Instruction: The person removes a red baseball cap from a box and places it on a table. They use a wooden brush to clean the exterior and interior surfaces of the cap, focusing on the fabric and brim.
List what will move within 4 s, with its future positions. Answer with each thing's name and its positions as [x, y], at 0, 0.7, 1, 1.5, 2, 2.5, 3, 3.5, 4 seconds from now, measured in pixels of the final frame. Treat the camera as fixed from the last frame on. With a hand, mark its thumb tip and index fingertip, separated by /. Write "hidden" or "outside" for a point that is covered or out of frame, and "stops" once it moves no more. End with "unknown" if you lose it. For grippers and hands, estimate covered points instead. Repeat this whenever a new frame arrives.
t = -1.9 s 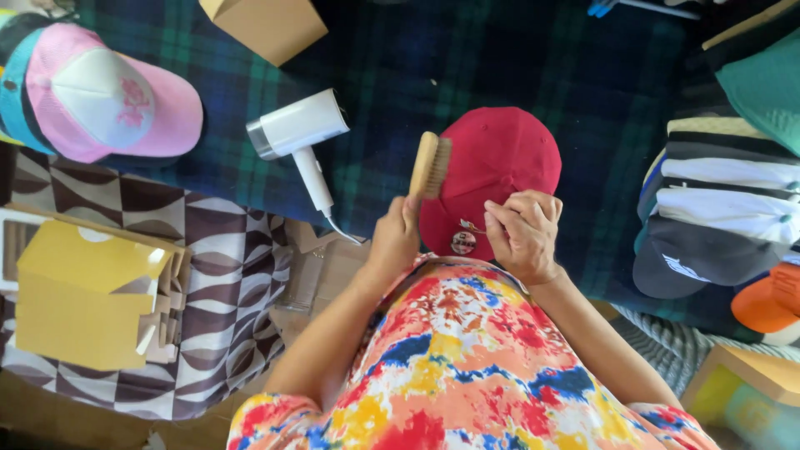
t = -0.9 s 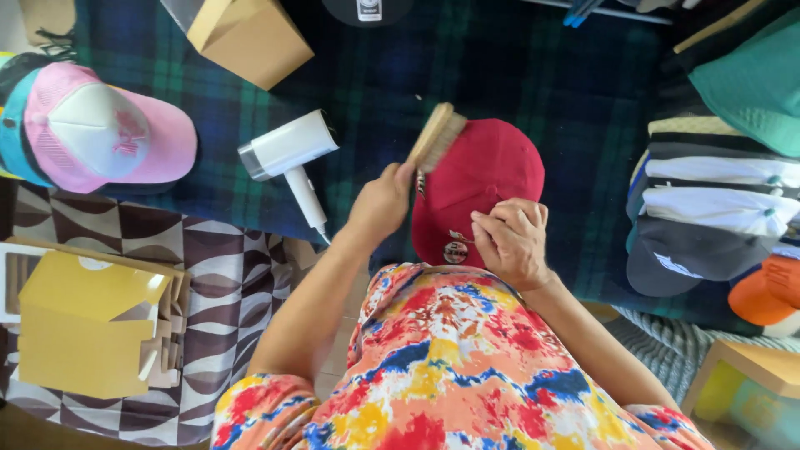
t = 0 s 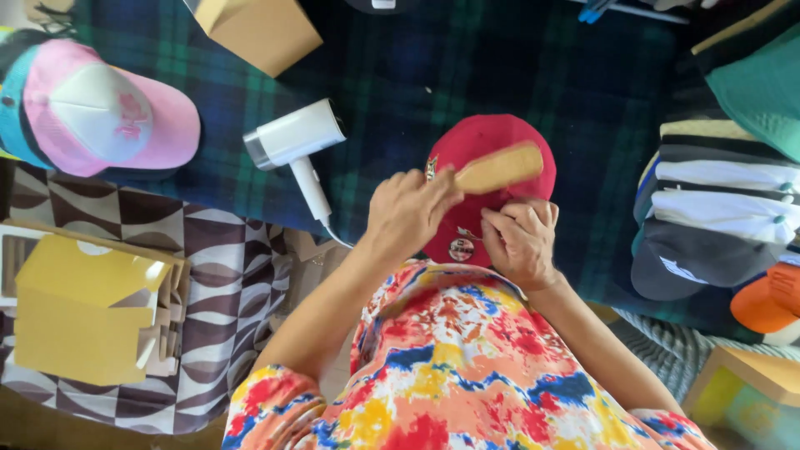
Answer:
red baseball cap: [489, 188] [489, 180] [482, 190] [507, 185] [489, 178] [470, 191] [472, 185] [477, 180] [486, 185]
wooden brush: [494, 171] [470, 110] [524, 159] [543, 90] [504, 194] [553, 162] [558, 198] [506, 209] [438, 246]
left hand: [451, 190]/[443, 167] [440, 134]/[430, 131] [491, 150]/[479, 143] [503, 152]/[490, 140] [439, 215]/[421, 185] [425, 227]/[418, 213] [429, 226]/[427, 215] [432, 227]/[431, 220] [407, 219]/[421, 223]
right hand: [481, 219]/[482, 213] [483, 219]/[483, 214] [480, 220]/[483, 217] [516, 198]/[529, 165] [535, 209]/[538, 180] [571, 195]/[572, 177] [557, 231]/[545, 228] [509, 245]/[512, 247] [448, 269]/[466, 263]

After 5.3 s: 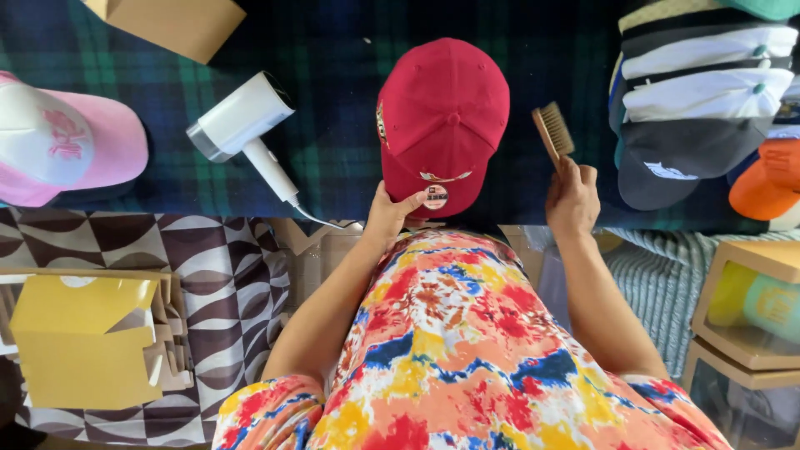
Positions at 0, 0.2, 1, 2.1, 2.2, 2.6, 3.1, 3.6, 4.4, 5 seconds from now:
red baseball cap: [442, 125] [438, 125] outside [443, 158] [441, 154] [439, 151] [440, 172] [427, 159] [436, 151] [447, 156]
white curved cap insert: hidden hidden hidden [432, 190] [432, 190] [432, 190] [436, 197] [527, 94] [444, 58] [444, 58]
left hand: [421, 189]/[400, 175] [382, 165]/[376, 153] outside [376, 171]/[397, 185] [356, 161]/[387, 176] [381, 170]/[382, 168] [385, 170]/[371, 159] [367, 160]/[363, 159] [382, 179]/[360, 156] [388, 179]/[374, 157]
right hand: [551, 176]/[559, 160] [530, 165]/[546, 150] outside [486, 109]/[483, 130] [481, 110]/[490, 118] [472, 143]/[472, 126] [444, 140]/[449, 124] [586, 60]/[597, 41] outside [545, 177]/[559, 160]

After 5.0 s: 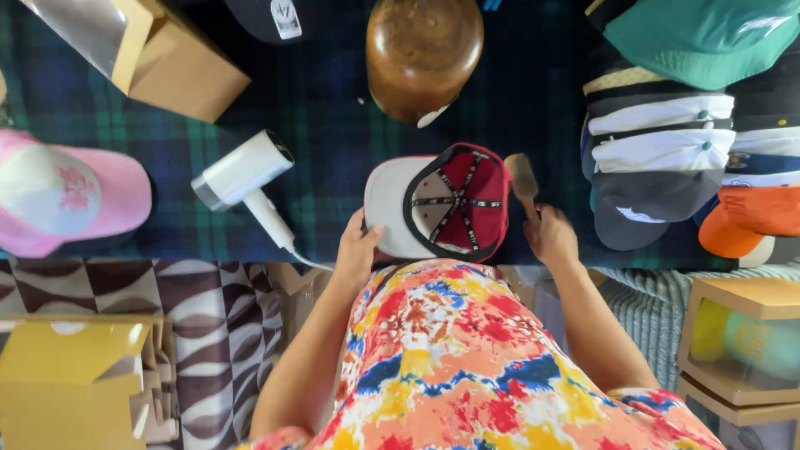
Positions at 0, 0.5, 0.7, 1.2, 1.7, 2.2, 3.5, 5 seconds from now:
red baseball cap: [440, 204] [452, 199] [451, 200] [449, 207] [445, 210] [450, 213] [451, 198] [456, 194]
wooden brush: [524, 185] [437, 231] [411, 214] [402, 185] [414, 136] [433, 172] [399, 212] [396, 223]
left hand: [385, 225]/[372, 204] [403, 230]/[392, 212] [399, 235]/[392, 216] [404, 239]/[398, 222] [408, 243]/[400, 228] [404, 244]/[397, 232] [405, 243]/[397, 237] [407, 248]/[407, 247]
right hand: [533, 221]/[545, 205] [465, 245]/[466, 237] [433, 217]/[444, 230] [423, 199]/[439, 214] [423, 168]/[435, 192] [449, 193]/[458, 211] [420, 219]/[439, 228] [420, 229]/[440, 229]

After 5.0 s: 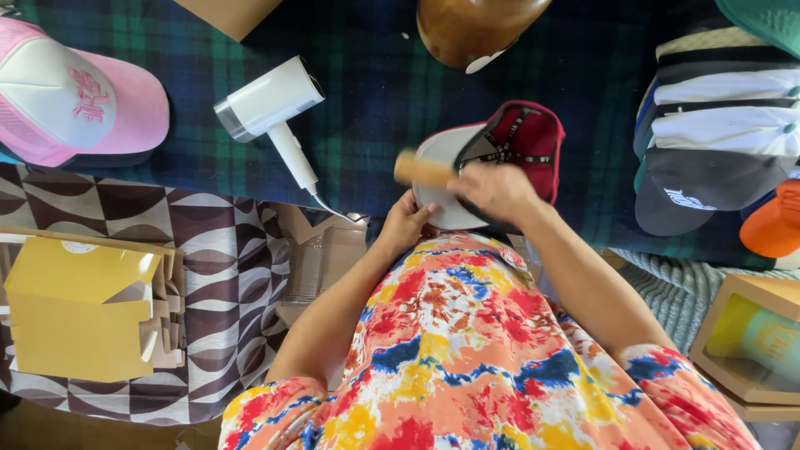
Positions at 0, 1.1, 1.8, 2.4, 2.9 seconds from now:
red baseball cap: [490, 153] [491, 155] [481, 162] [484, 155] [477, 164]
wooden brush: [429, 172] [446, 181] [467, 105] [448, 144] [504, 70]
right hand: [452, 183]/[472, 186] [478, 183]/[491, 186] [479, 143]/[483, 157] [467, 163]/[484, 172] [490, 118]/[502, 148]

